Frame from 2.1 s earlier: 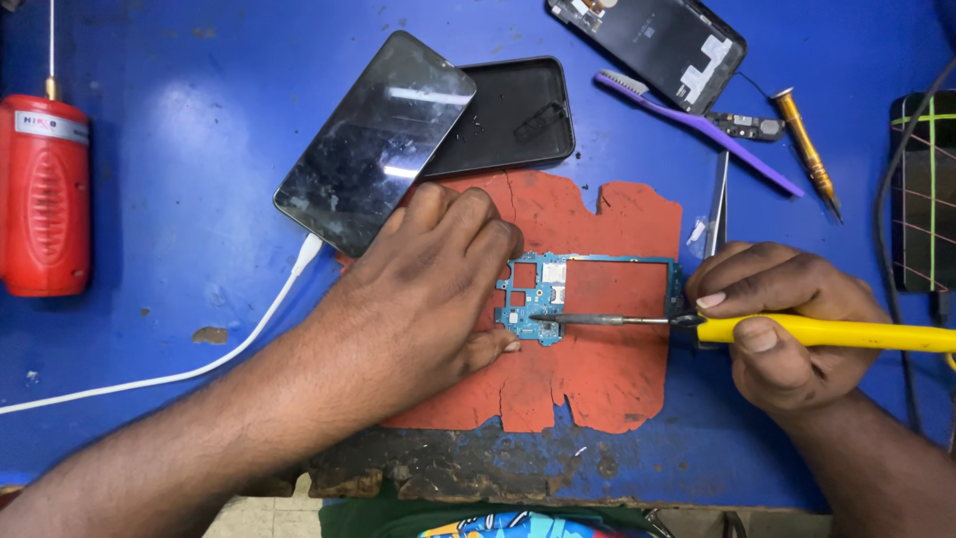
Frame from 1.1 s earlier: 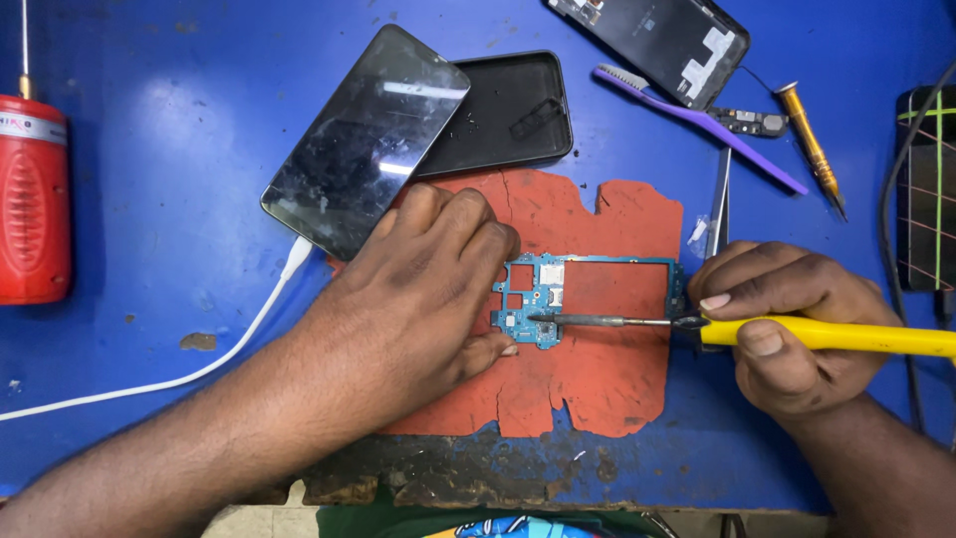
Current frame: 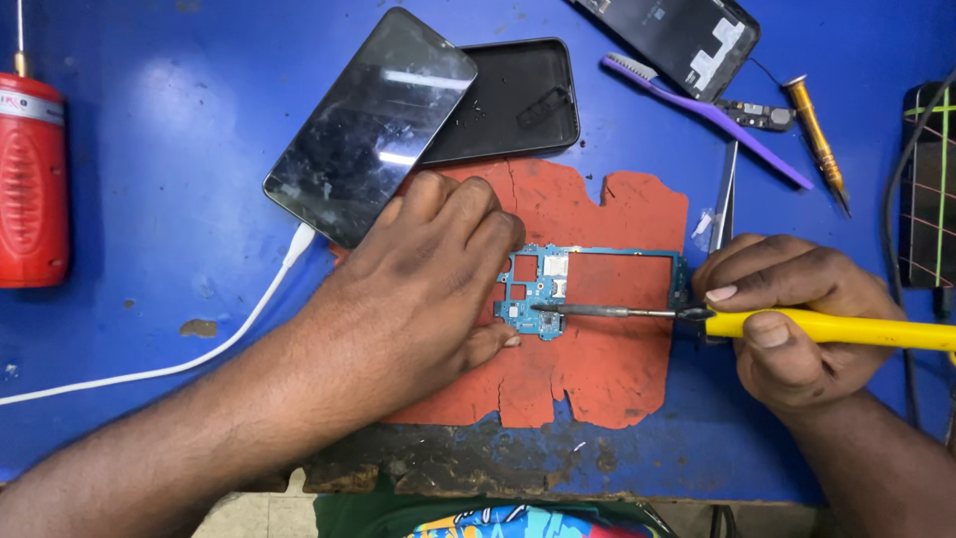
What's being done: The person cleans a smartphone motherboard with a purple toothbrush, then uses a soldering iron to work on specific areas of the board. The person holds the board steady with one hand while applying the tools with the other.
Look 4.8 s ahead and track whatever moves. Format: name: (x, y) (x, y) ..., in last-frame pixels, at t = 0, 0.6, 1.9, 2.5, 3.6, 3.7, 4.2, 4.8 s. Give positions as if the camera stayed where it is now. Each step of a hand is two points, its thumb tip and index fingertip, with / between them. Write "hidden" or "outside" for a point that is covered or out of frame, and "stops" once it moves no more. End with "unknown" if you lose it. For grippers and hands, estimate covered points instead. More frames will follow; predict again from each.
yellow soldering iron: (729, 324) (730, 325) (733, 322) (737, 325) (751, 328) stops
right hand: (760, 317)/(738, 294) (759, 318)/(738, 293) (766, 313)/(744, 288) (769, 319)/(745, 289) (784, 321)/(755, 292) (785, 320)/(754, 293) (788, 317)/(760, 292) (784, 325)/(751, 296)

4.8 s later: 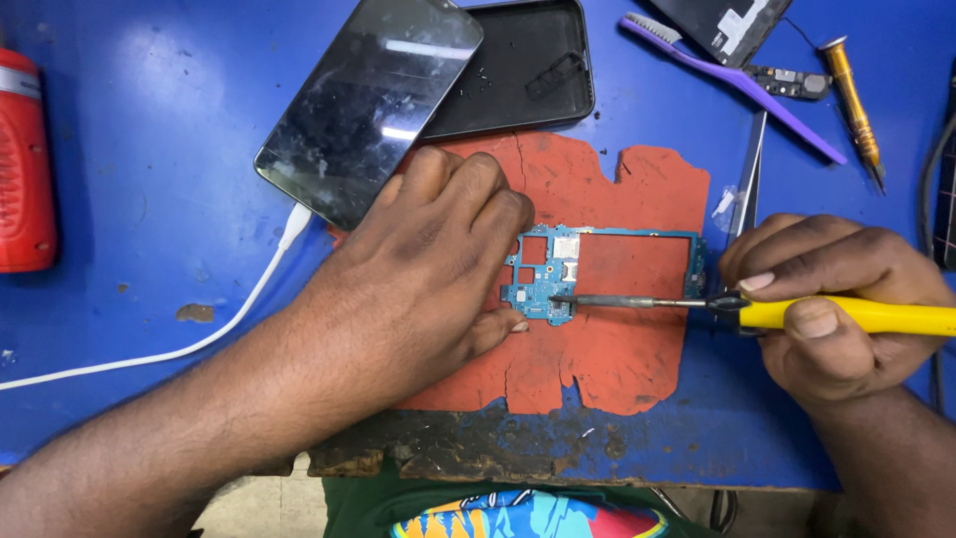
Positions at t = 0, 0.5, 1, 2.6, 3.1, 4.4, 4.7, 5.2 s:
right hand: (805, 309)/(770, 278) (806, 311)/(774, 280) (808, 311)/(776, 285) (809, 312)/(785, 285) (806, 315)/(775, 285) (811, 317)/(782, 286) stops

